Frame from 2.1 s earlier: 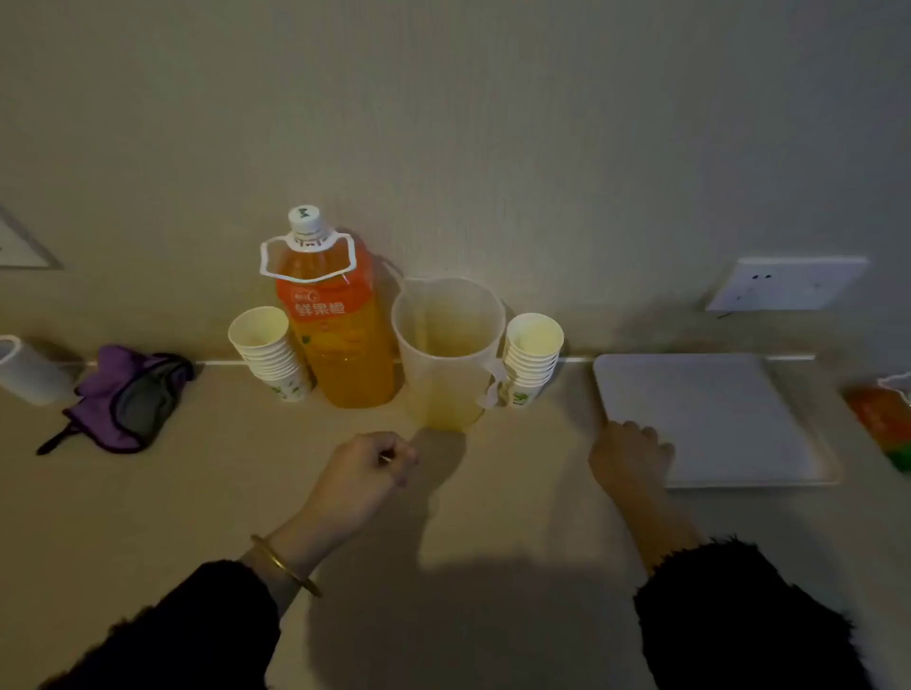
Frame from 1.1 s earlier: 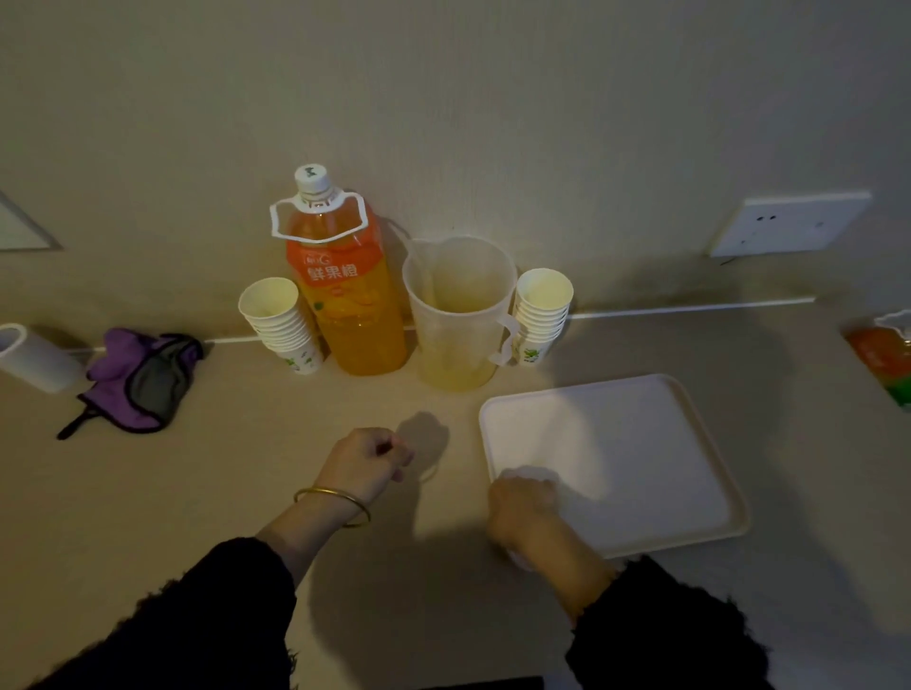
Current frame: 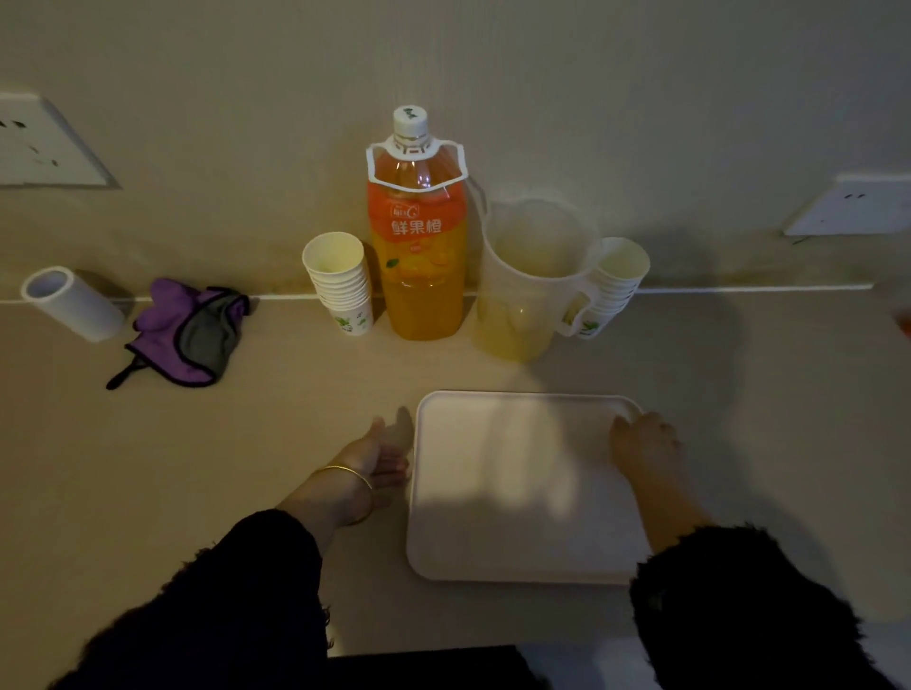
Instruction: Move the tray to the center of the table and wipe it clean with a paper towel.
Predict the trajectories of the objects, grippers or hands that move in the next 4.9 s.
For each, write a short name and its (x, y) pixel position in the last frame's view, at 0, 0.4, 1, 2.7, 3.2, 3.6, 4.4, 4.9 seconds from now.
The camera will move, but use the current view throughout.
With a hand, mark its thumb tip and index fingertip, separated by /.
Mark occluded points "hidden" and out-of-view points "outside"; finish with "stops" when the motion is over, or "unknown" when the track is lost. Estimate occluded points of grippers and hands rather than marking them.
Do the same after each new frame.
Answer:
white rectangular tray: (530, 487) (492, 474) (457, 466) stops
white paper roll: (74, 303) (74, 303) (74, 303) (127, 294) (264, 361) (316, 369) (284, 399) (294, 406)
white paper towel sheet: hidden hidden hidden hidden hidden hidden (346, 374) (285, 314)
left hand: (380, 417)/(406, 457) (353, 409)/(380, 446) (332, 413)/(346, 444) (186, 299)/(179, 323) (236, 319)/(203, 326) (313, 355)/(302, 347) (266, 389)/(300, 369) (316, 363)/(336, 384)
right hand: (624, 423)/(644, 429) (599, 401)/(604, 409) (543, 402)/(567, 403) (390, 386)/(400, 393) (247, 360)/(277, 349) (289, 377)/(327, 340) (317, 369)/(342, 355) (294, 297)/(273, 318)

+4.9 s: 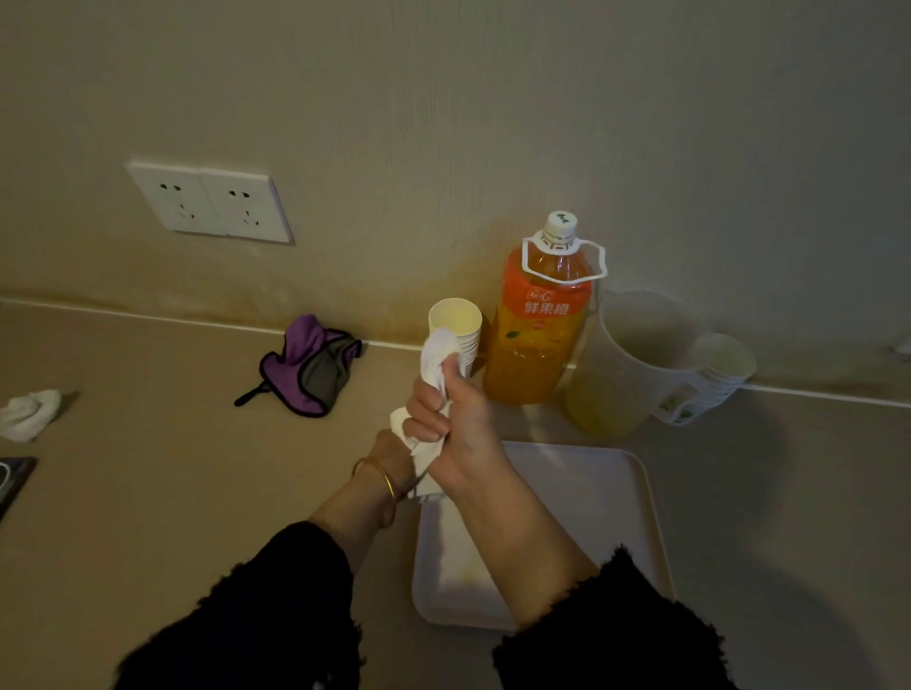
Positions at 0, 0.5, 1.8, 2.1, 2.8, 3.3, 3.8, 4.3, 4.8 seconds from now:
white paper roll: (414, 452) (295, 355) (242, 332) (242, 341) stops
white paper towel sheet: (436, 373) (437, 389) (420, 416) (414, 455) (503, 538) (485, 497) (458, 517) (456, 477) (430, 603)
left hand: (447, 418)/(449, 437) (328, 361)/(295, 346) (251, 344)/(202, 323) (427, 408)/(424, 422) (427, 502)/(424, 504) (426, 520)/(416, 518) (413, 533)/(417, 519) (415, 534)/(417, 520) (423, 523)/(420, 516)
right hand: (443, 359)/(429, 376) (443, 391)/(442, 377) (420, 411)/(418, 392) (418, 431)/(416, 416) (503, 518)/(505, 501) (494, 481)/(490, 476) (475, 516)/(467, 514) (476, 479)/(465, 482) (441, 583)/(443, 574)

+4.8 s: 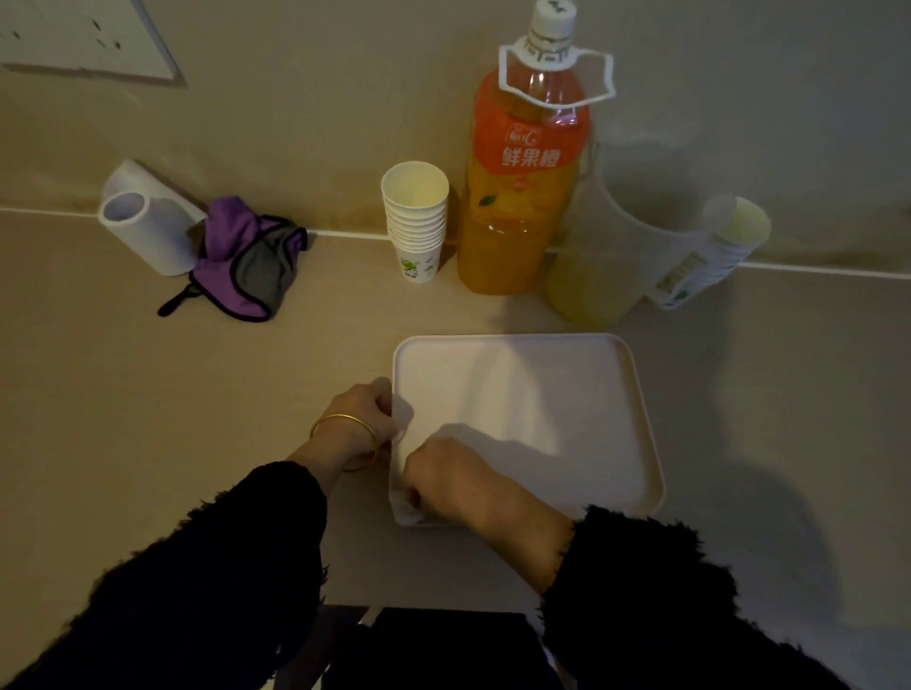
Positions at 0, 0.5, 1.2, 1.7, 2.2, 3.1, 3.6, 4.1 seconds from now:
white rectangular tray: (521, 425) (521, 424) (518, 423) (518, 425) (517, 427) (519, 447) stops
white paper towel sheet: (407, 504) (536, 496) (603, 446) (592, 355) (545, 333) (438, 373) (575, 430) (405, 456)
left hand: (394, 426)/(391, 420) (406, 424)/(399, 418) (411, 423)/(392, 397) (413, 423)/(392, 399) (407, 425)/(389, 393) (413, 428)/(387, 410) (406, 448)/(389, 427) (404, 436)/(393, 421)
right hand: (417, 484)/(419, 475) (535, 491)/(554, 482) (616, 432)/(620, 422) (607, 358)/(611, 356) (556, 335)/(548, 345) (449, 368)/(439, 356) (595, 413)/(592, 400) (420, 449)/(423, 439)

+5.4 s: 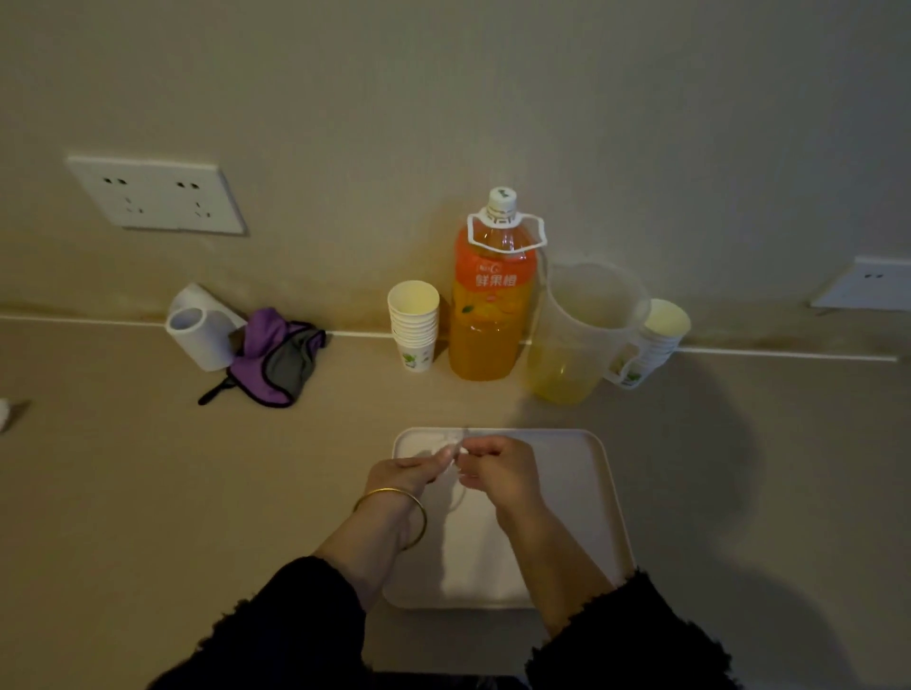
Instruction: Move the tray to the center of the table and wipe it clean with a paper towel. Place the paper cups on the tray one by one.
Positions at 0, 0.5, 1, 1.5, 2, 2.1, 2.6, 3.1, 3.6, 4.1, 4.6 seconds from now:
white paper towel sheet: (458, 452) (329, 461) (131, 425) (138, 448) stops
stack of paper cups: (414, 324) (414, 324) (414, 324) (414, 324) (421, 317) (418, 318) (408, 364) (427, 451) (407, 468) (414, 461) (338, 427)
white paper cup with green print: hidden hidden hidden hidden hidden hidden hidden (437, 426) (421, 438) (432, 423) (441, 423)
left hand: (455, 446)/(444, 460) (341, 464)/(341, 456) (199, 411)/(184, 411) (407, 350)/(372, 335) (447, 333)/(409, 306) (444, 329)/(408, 306) (441, 388)/(401, 350) (450, 479)/(419, 402) (429, 488)/(401, 414) (435, 484)/(410, 404) (370, 444)/(318, 401)
right hand: (453, 460)/(460, 450) (458, 450)/(451, 451) (446, 443)/(444, 449) (448, 413)/(444, 415) (473, 414)/(469, 414) (477, 422)/(473, 420) (470, 419)/(470, 424) (410, 461)/(437, 379) (406, 458)/(423, 372) (414, 441)/(432, 369) (430, 434)/(460, 381)

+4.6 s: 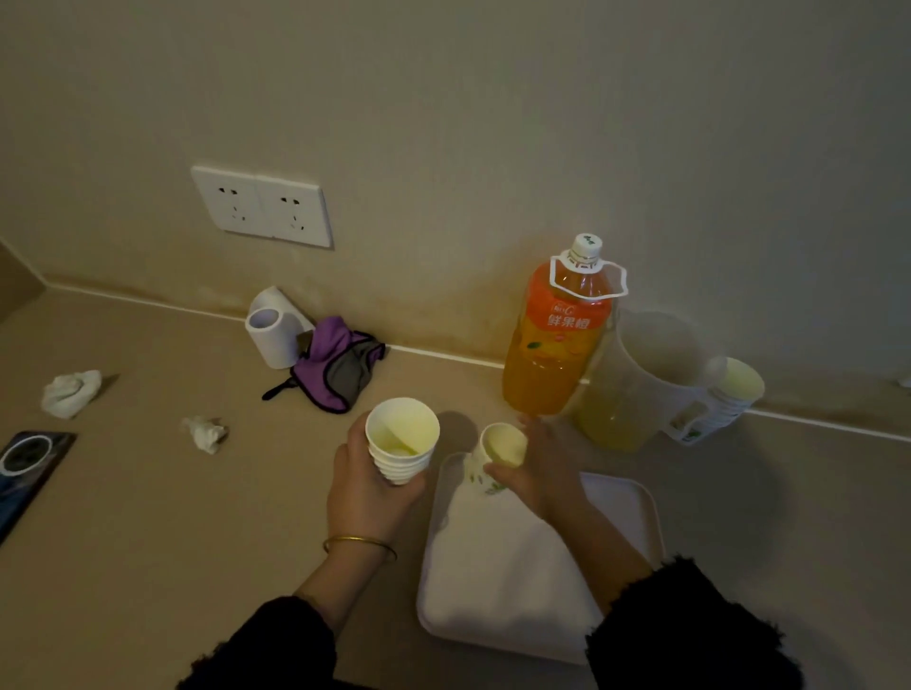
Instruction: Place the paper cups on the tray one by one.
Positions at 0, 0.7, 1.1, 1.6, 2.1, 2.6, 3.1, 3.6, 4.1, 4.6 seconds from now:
stack of paper cups: (401, 447) (369, 456) (457, 472) (498, 508) (479, 512) (458, 513) (471, 498) (516, 508) (503, 512) (494, 514)
white paper cup with green print: (495, 455) (460, 462) (464, 458) (470, 454) stops
white paper cup with green print: hidden hidden (466, 447) (541, 465) (566, 470) (529, 465) (553, 468) stops
white paper cup with green print: hidden hidden hidden hidden hidden hidden hidden (536, 489) (628, 439) (590, 481)
left hand: (433, 470)/(384, 418) (399, 479)/(358, 420) (480, 505)/(457, 432) (523, 530)/(493, 448) (499, 545)/(471, 467) (481, 544)/(453, 465) (496, 535)/(457, 460) (541, 538)/(508, 473) (531, 543)/(491, 482) (523, 547)/(480, 483)
right hand: (483, 465)/(517, 415) (447, 494)/(469, 418) (457, 449)/(469, 400) (497, 483)/(507, 415) (533, 490)/(562, 427) (508, 488)/(527, 426) (524, 457)/(549, 406) (512, 520)/(510, 445) (628, 436)/(639, 398) (575, 502)/(600, 443)

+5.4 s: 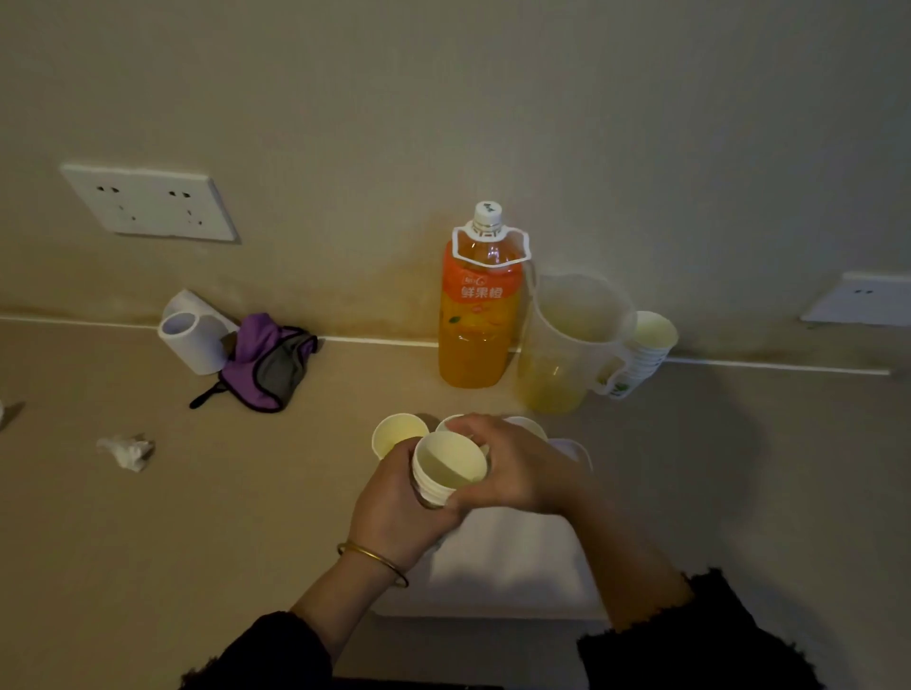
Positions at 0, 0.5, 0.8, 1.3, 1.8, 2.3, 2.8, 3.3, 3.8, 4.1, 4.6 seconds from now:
stack of paper cups: (444, 477) (454, 475) (436, 473) (419, 474) (433, 470) (428, 484) (424, 493) (419, 491) (400, 468) (400, 456) (408, 458)
white paper cup with green print: (453, 460) (506, 413) (602, 439) (573, 450) stops
white paper cup with green print: hidden hidden hidden hidden hidden (435, 471) (430, 478) (425, 478) (408, 453) (409, 436) (426, 422)
left hand: (474, 501)/(444, 446) (480, 504)/(451, 448) (468, 500)/(431, 445) (449, 502)/(412, 445) (462, 499)/(429, 444) (454, 513)/(429, 452) (455, 522)/(430, 461) (448, 519)/(425, 460) (427, 487)/(408, 438) (431, 472)/(417, 420) (441, 473)/(410, 417)
right hand: (446, 503)/(440, 423) (505, 420)/(526, 366) (588, 442)/(611, 391) (564, 472)/(587, 419) (560, 452)/(586, 383) (419, 512)/(424, 427) (412, 507)/(424, 435) (414, 484)/(421, 458) (401, 473)/(404, 469) (410, 451)/(419, 456) (436, 400)/(441, 411)

